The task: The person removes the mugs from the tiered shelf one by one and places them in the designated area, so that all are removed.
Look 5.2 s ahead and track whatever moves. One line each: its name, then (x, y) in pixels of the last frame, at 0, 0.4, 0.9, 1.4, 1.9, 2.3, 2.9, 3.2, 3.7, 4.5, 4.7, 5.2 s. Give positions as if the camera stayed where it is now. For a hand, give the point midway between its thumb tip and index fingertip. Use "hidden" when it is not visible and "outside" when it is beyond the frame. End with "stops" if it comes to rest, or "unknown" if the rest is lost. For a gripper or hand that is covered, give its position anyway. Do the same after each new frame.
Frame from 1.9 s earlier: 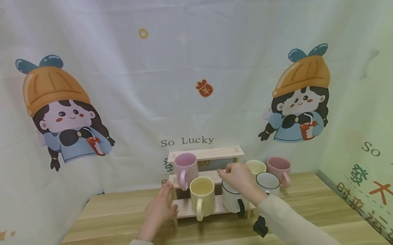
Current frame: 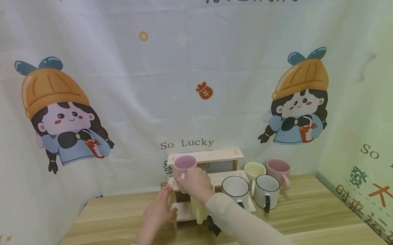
light pink mug: (185, 168) (185, 169) (185, 170) (185, 169) (182, 172) (182, 170) (183, 165) (184, 164) (190, 163) (213, 157) (223, 156) (246, 155)
right hand: (178, 177) (177, 177) (178, 177) (180, 175) (181, 174) (181, 173) (183, 169) (184, 169) (191, 169) (214, 163) (222, 162) (245, 161)

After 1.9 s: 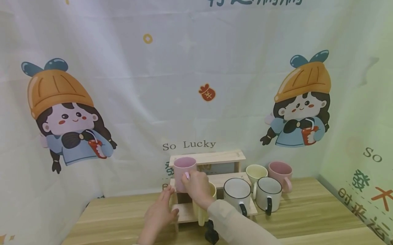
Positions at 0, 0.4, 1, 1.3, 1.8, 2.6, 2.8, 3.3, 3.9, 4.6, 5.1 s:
light pink mug: (184, 173) (184, 171) (185, 166) (186, 165) (193, 165) (216, 159) (225, 158) (248, 157) (277, 163) (303, 172) (309, 181)
right hand: (183, 175) (183, 174) (185, 170) (186, 170) (193, 170) (216, 164) (224, 164) (247, 163) (272, 168) (296, 176) (301, 185)

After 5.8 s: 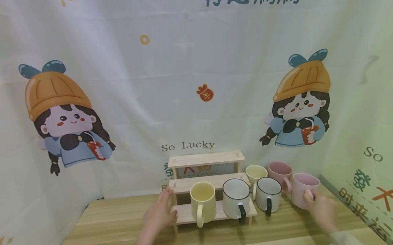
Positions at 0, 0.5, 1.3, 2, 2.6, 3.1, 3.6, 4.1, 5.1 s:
light pink mug: (304, 191) (298, 194) (295, 193) (295, 191) (297, 189) stops
right hand: (296, 192) (291, 195) (286, 196) (285, 195) (277, 193) (265, 193) (254, 197) (242, 203) (233, 203)

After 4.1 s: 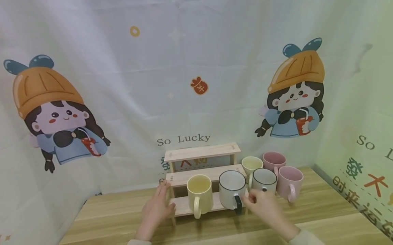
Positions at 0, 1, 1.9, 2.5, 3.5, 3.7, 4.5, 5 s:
white mug with black rim and handle: (232, 190) (232, 190) (241, 194) (259, 195) (283, 194) (285, 196) (282, 203) (281, 204)
right hand: (238, 194) (229, 195) (241, 196) (257, 195) (282, 196) (283, 197) (279, 201) (276, 203)

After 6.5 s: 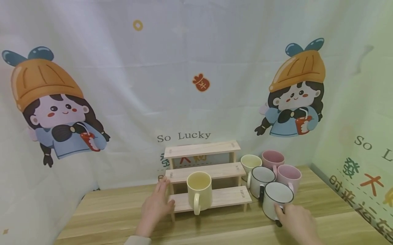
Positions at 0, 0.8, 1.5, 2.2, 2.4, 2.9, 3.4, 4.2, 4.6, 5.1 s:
large yellow mug: (200, 191) (200, 191) (200, 191) (200, 191) (200, 189) (202, 190) (203, 190) (211, 194) (219, 189) (239, 186)
right hand: (269, 204) (249, 204) (219, 200) (195, 199) (194, 200) (201, 199) (202, 194) (212, 194) (220, 189) (241, 188)

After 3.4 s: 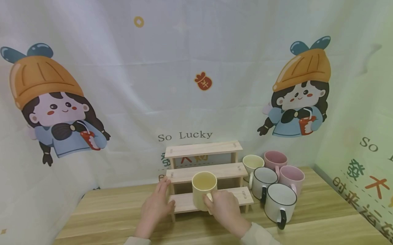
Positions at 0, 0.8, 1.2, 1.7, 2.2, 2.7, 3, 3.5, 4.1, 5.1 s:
large yellow mug: (204, 191) (212, 195) (221, 190) (241, 187) (271, 183) (294, 181) (309, 181) (318, 188) (313, 197) hidden
right hand: (204, 195) (213, 195) (222, 190) (244, 189) (272, 187) (297, 186) (307, 187) (314, 191) (309, 197) unknown

